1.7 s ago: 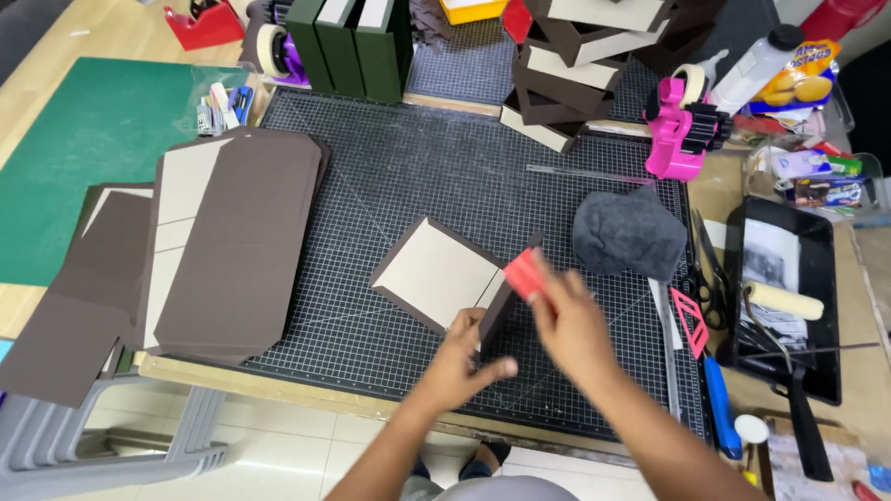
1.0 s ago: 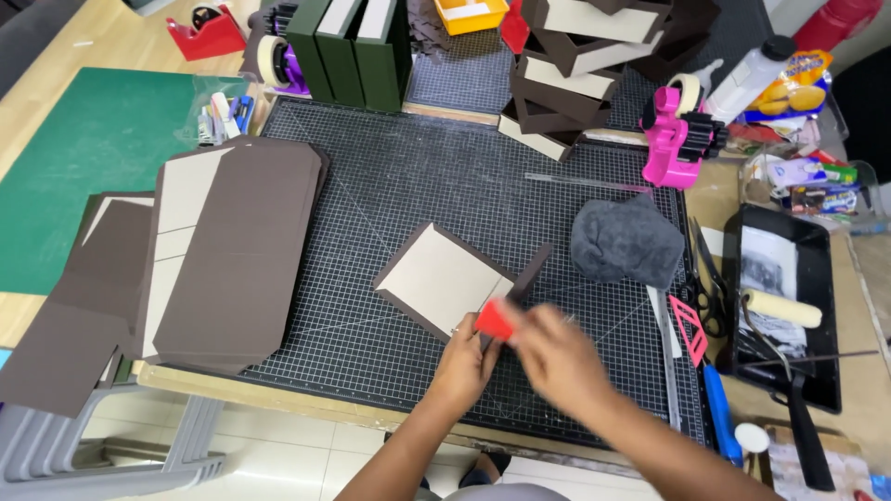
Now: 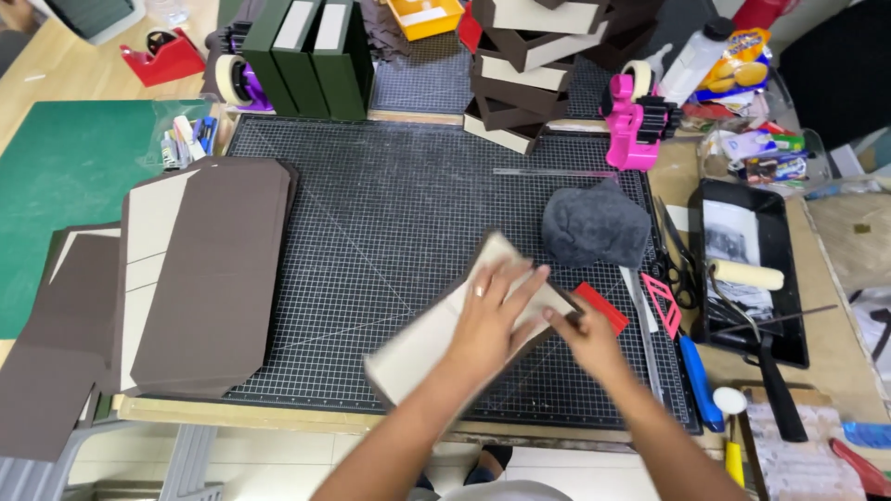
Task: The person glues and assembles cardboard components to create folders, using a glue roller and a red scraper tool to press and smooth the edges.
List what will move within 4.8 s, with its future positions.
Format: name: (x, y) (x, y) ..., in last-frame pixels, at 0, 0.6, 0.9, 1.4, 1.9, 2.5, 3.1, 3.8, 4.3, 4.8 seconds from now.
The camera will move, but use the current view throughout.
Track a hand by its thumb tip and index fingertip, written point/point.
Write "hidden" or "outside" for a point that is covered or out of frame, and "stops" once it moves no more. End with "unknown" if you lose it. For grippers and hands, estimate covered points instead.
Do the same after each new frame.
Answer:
brown and cream cardboard folder cover: (466, 331) (503, 374) (508, 378) (510, 377) (511, 376) (512, 377) (512, 382) (509, 387) stops
left hand: (539, 320)/(549, 269) (549, 281)/(551, 280) (553, 288)/(553, 286) (559, 291)/(557, 289) (561, 291)/(559, 291) (560, 296)/(563, 292) (562, 295)/(566, 292) (577, 282)/(566, 281) (574, 270)/(572, 285) (558, 262)/(564, 269)
right hand: (539, 314)/(544, 298) (567, 302)/(570, 290) (566, 300)/(572, 295) (567, 301)/(575, 297) (570, 303)/(576, 298) (579, 304)/(579, 300) (563, 303)/(562, 299) (563, 304)/(562, 302) (563, 306)/(561, 298) (561, 301)/(557, 296)

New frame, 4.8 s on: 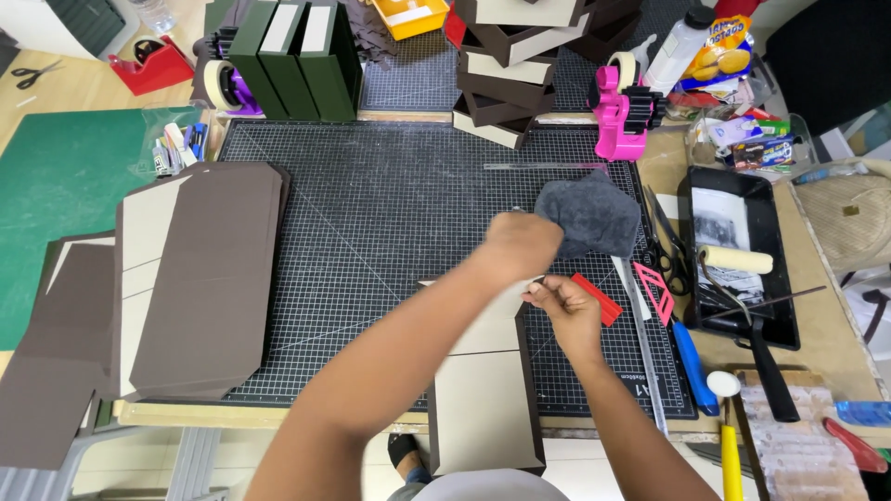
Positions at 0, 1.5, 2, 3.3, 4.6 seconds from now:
left hand: (531, 248)/(537, 255) (430, 290)/(433, 280) (434, 291)/(433, 281) (433, 287)/(432, 280) (529, 289)/(527, 271)
right hand: (534, 287)/(531, 281) (453, 279)/(456, 284) (453, 281)/(456, 284) (453, 281)/(456, 284) (542, 291)/(540, 283)

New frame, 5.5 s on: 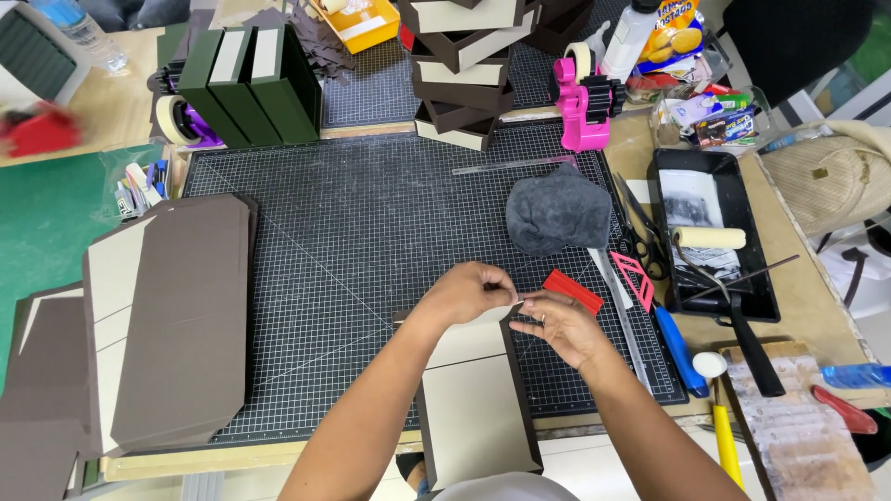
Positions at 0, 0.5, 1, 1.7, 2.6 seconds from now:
left hand: (513, 297)/(520, 294) (516, 298)/(520, 295) (514, 298)/(518, 294) (516, 295)/(498, 288) (422, 271)/(383, 223)

